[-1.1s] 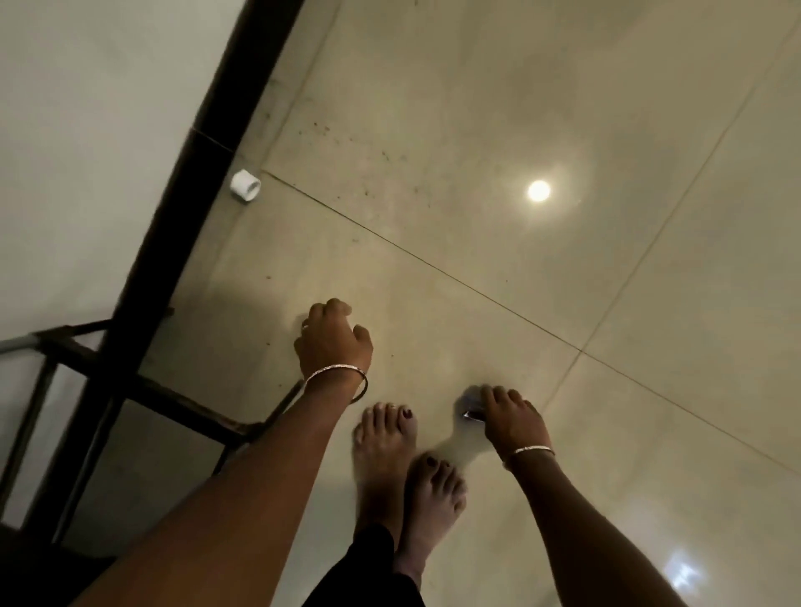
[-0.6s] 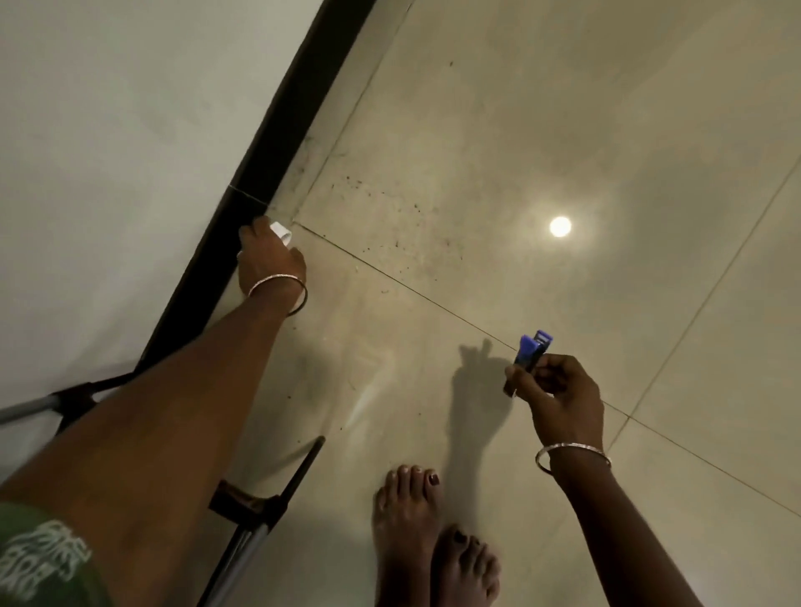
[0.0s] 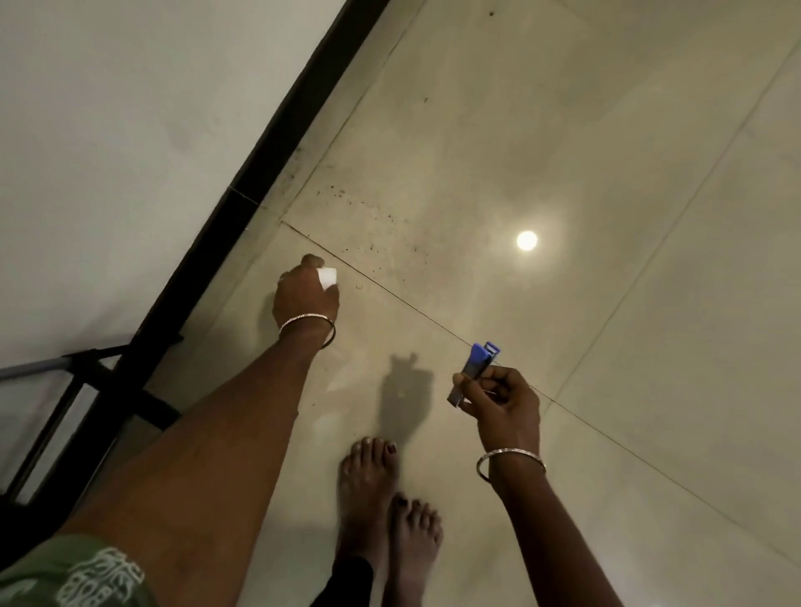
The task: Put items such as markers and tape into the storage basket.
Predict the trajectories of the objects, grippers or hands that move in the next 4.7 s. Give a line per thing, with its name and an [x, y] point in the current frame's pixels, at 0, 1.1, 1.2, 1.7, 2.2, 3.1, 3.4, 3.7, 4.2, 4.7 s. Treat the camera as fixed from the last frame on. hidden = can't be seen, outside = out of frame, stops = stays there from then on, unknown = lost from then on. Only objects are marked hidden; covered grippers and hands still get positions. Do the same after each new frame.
white tape roll: [327, 278] hidden hidden hidden hidden outside outside outside outside outside
blue and silver stapler: [473, 370] hidden hidden hidden hidden hidden hidden hidden outside outside

